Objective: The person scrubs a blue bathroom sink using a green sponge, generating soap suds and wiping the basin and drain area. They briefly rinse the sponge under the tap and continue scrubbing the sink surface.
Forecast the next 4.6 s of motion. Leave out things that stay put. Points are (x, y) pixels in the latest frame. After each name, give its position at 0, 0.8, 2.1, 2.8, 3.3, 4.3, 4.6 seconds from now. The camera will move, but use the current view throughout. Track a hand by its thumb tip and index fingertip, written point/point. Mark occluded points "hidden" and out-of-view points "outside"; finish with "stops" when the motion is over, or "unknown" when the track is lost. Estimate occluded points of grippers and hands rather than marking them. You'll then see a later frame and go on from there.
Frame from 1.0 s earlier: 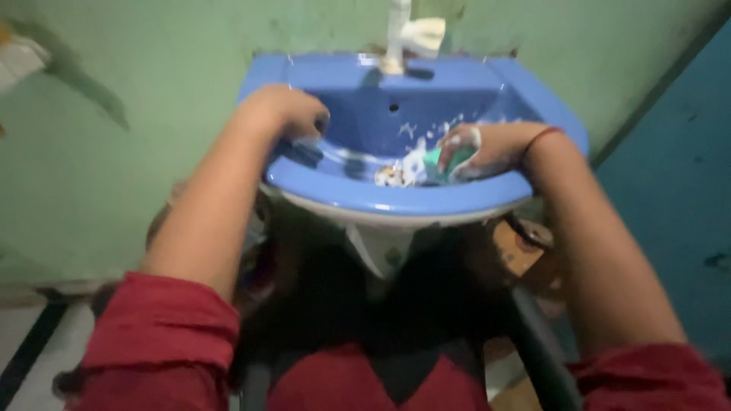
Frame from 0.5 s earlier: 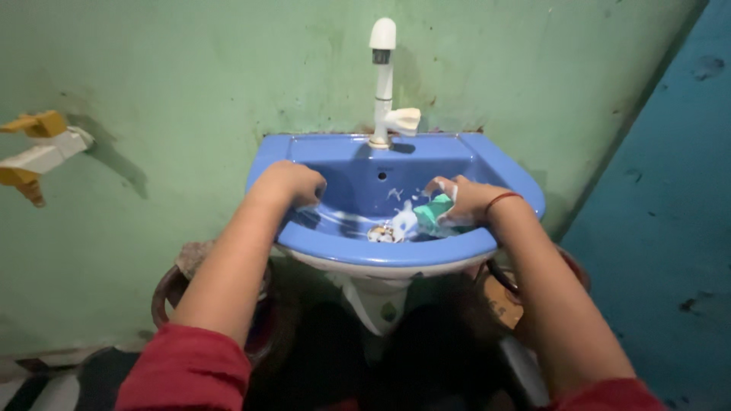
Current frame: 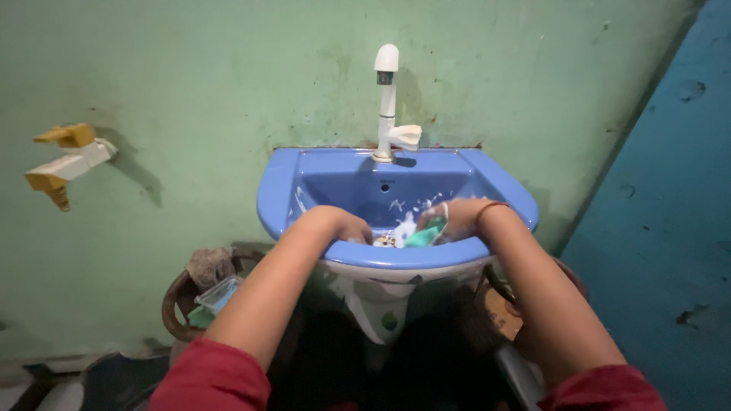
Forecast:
green sponge: (425, 235) (427, 236) (423, 241) (424, 239) (423, 239) (468, 162) (467, 166)
left hand: (363, 258)/(369, 249) (366, 218)/(372, 211) (409, 142)/(423, 122) (404, 123)/(404, 118) (400, 143)/(413, 127) (397, 162)/(380, 153) (401, 160)/(382, 150)
right hand: (436, 252)/(418, 233) (436, 245)/(422, 230) (431, 252)/(418, 233) (431, 249)/(418, 232) (432, 251)/(419, 233) (465, 174)/(477, 150) (464, 179)/(475, 154)

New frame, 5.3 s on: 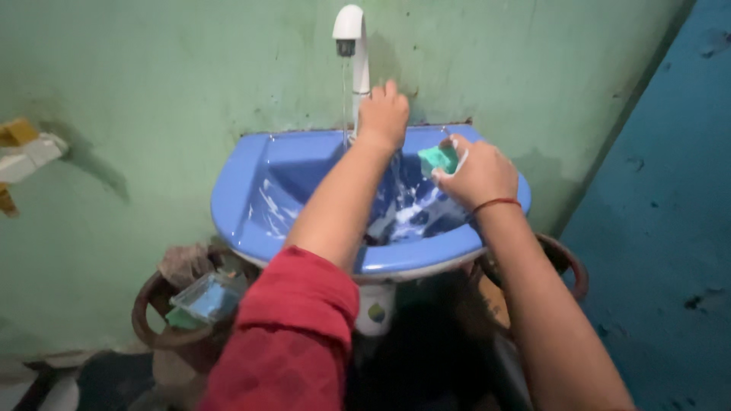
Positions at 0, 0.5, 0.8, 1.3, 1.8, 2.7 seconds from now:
left hand: (394, 117)/(394, 103) (386, 130)/(393, 122) (395, 132)/(404, 121) (385, 171)/(372, 168) (358, 162)/(361, 148) (172, 166)/(167, 164)
right hand: (434, 175)/(444, 148) (432, 168)/(442, 137) (433, 166)/(436, 124) (432, 167)/(441, 133) (433, 168)/(440, 134) (430, 173)/(434, 139)

